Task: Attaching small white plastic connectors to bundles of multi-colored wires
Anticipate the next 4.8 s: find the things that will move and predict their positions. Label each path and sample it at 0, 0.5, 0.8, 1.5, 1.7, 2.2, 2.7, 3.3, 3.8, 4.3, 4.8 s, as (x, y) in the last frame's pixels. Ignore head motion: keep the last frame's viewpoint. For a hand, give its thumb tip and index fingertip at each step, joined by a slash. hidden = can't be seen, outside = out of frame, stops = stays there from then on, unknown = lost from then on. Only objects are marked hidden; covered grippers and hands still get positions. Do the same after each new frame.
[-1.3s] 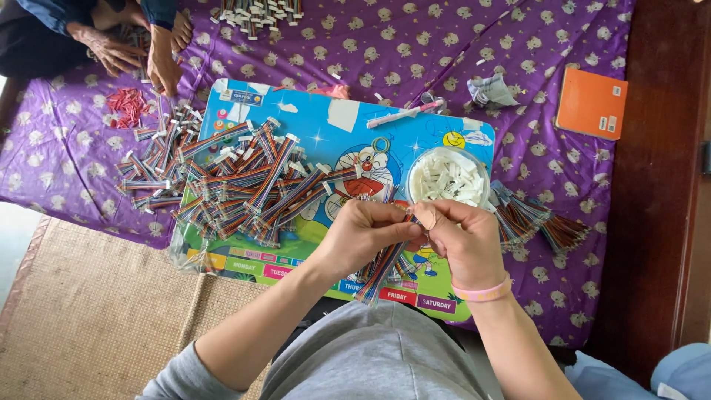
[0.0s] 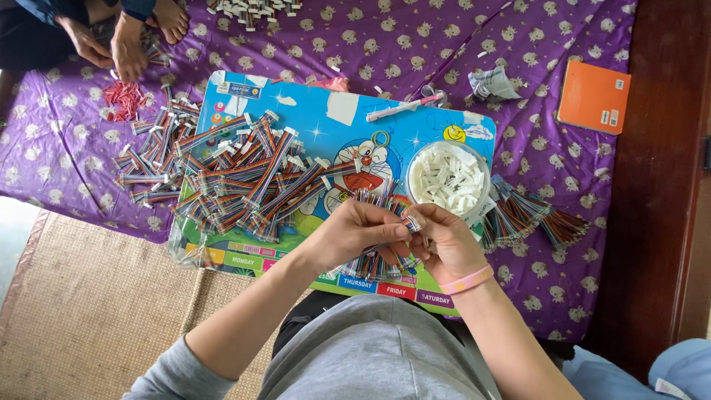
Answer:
multi-colored wire bundle: (374, 247) (357, 251) (347, 249) (343, 244) (345, 245) (347, 245) (346, 242) (346, 240) (346, 238) (347, 237) (344, 249)
small white plastic connector: (412, 224) (412, 241) (409, 233) (406, 230) (408, 231) (408, 229) (409, 230) (407, 231) (407, 229) (409, 226) (409, 234)
left hand: (408, 234)/(411, 241) (406, 256)/(409, 259) (391, 245)/(395, 251) (391, 239)/(394, 246) (391, 241)/(394, 248) (396, 237)/(399, 242) (395, 236)/(401, 241) (395, 238)/(400, 244) (391, 233)/(397, 245) (399, 229)/(399, 245) (387, 220)/(387, 234)
right hand: (412, 214)/(410, 210) (405, 235)/(399, 220) (418, 234)/(406, 227) (416, 233)/(405, 223) (416, 237)/(407, 225) (413, 231)/(408, 225) (412, 238)/(412, 230) (409, 239)/(406, 233) (410, 237)/(408, 231) (417, 237)/(410, 226) (414, 240)/(409, 233)

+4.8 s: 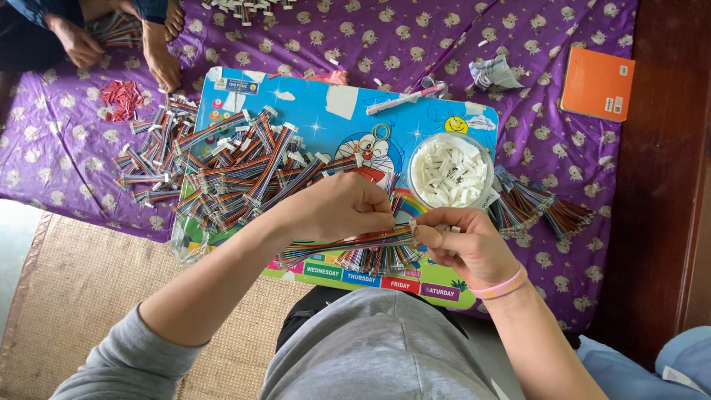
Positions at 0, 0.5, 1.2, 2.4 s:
multi-colored wire bundle: (347, 244) (348, 252) (349, 252) (356, 223)

